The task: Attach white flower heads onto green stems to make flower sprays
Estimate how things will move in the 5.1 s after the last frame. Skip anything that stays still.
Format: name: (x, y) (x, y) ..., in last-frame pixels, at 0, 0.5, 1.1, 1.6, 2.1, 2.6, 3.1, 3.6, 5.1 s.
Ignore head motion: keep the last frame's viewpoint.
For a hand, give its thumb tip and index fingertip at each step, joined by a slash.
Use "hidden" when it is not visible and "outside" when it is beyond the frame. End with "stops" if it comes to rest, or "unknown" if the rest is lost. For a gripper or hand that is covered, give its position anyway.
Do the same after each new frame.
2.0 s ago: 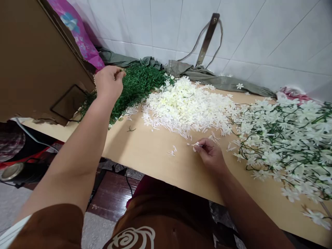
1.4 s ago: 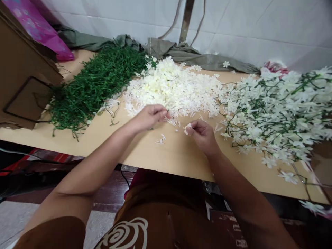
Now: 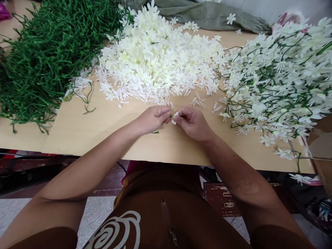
thin green stem: (157, 131) (155, 132) (161, 133) (164, 132) (173, 104) (171, 108) (167, 119) (164, 125) (157, 121)
white flower head: (175, 118) (175, 117) (176, 120) (175, 120) (191, 108) (195, 113) (191, 129) (193, 130) (177, 126)
white flower head: hidden hidden hidden hidden hidden hidden hidden (196, 101) (168, 100)
left hand: (171, 114)/(166, 122) (180, 113)/(165, 124) (175, 116)/(169, 128) (172, 118)/(169, 127) (173, 111)/(176, 107) (168, 109)/(172, 109) (161, 100)/(159, 115) (169, 105)/(167, 109) (171, 103)/(162, 103)
right hand: (170, 118)/(176, 124) (170, 120)/(176, 121) (170, 123)/(179, 125) (169, 123)/(177, 124) (186, 108)/(191, 113) (197, 110)/(199, 115) (188, 126)/(192, 132) (199, 95)/(201, 97) (168, 103)/(170, 98)

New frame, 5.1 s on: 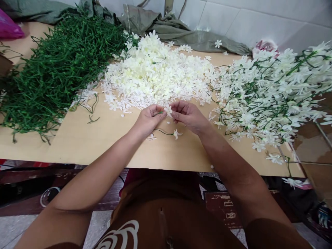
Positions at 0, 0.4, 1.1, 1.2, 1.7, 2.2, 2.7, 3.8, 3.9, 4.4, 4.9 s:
thin green stem: (158, 129) (158, 130) (159, 130) (159, 130) (158, 130) (158, 131) (160, 130) (163, 130) (164, 130) (165, 132) (163, 133)
white flower head: (176, 134) (174, 134) (175, 135) (175, 135) (176, 140) (175, 139) (176, 138) (182, 135) (184, 136) (184, 138) (182, 140)
left hand: (170, 113)/(163, 113) (168, 114)/(162, 113) (171, 116)/(163, 113) (171, 115)/(163, 113) (173, 114)/(163, 115) (172, 115)/(164, 114) (173, 117)/(163, 113) (169, 118)/(166, 118) (171, 115)/(167, 122) (174, 114)/(162, 126) (176, 116)/(162, 127)
right hand: (169, 113)/(170, 108) (170, 111)/(174, 112) (170, 113)/(172, 115) (170, 113)/(171, 117) (170, 111)/(172, 112) (171, 112)/(173, 116) (165, 113)/(172, 114) (169, 113)/(174, 118) (169, 112)/(175, 117) (167, 116)/(174, 119) (168, 118)/(173, 122)

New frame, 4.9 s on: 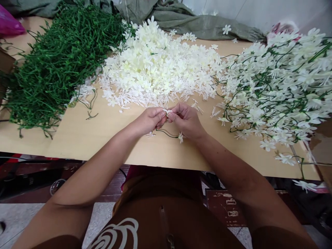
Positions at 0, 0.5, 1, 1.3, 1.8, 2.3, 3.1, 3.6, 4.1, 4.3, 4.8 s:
white flower head: (181, 138) (177, 143) (180, 138) (180, 135) (176, 139) (175, 140) (168, 143) (172, 141) (173, 140) (173, 139) (170, 143)
left hand: (175, 112)/(160, 123) (174, 113)/(160, 125) (174, 106)/(167, 120) (175, 108)/(165, 120) (176, 110)/(165, 121) (174, 109)/(164, 121) (164, 120)/(160, 124) (172, 108)/(162, 119) (168, 112)/(164, 120) (168, 112)/(163, 120) (171, 114)/(162, 123)
right hand: (166, 114)/(172, 118) (163, 115)/(172, 118) (169, 110)/(172, 112) (167, 114)/(169, 108) (166, 118)/(163, 107) (167, 115)/(171, 114) (163, 116)/(175, 122) (169, 111)/(172, 114) (168, 108)/(173, 118) (171, 108)/(176, 118) (163, 115)/(169, 120)

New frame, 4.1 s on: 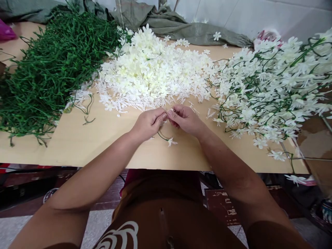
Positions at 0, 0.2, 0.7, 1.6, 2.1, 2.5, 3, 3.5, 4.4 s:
thin green stem: (159, 133) (159, 133) (157, 135) (267, 67) outside hidden hidden hidden hidden
white flower head: (170, 112) (170, 112) (167, 116) (293, 68) outside hidden hidden hidden hidden
white flower head: hidden hidden hidden hidden hidden hidden (168, 91) (163, 108) (159, 109)
left hand: (165, 115)/(162, 123) (166, 115)/(161, 123) (169, 117)/(160, 125) (168, 119)/(169, 122) (167, 121)/(169, 123) (167, 121)/(170, 125) (165, 119)/(168, 123) (166, 112)/(162, 107) (156, 110)/(151, 113)
right hand: (166, 111)/(171, 120) (168, 111)/(173, 120) (161, 118)/(167, 122) (279, 65)/(280, 78) outside (315, 63)/(328, 42) (163, 94)/(167, 89) (165, 108)/(170, 112) (178, 108)/(180, 108)

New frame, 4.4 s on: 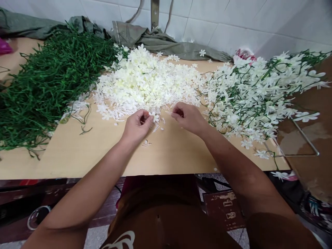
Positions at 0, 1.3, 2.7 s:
white flower head: (155, 117) (158, 119) (160, 123)
small white stamen piece: (169, 113) (163, 119) (164, 123)
left hand: (152, 118)/(148, 121) (155, 122)/(153, 124) (157, 122)/(155, 124)
right hand: (173, 115)/(174, 116) (163, 119)/(161, 122) (151, 129)/(157, 121)

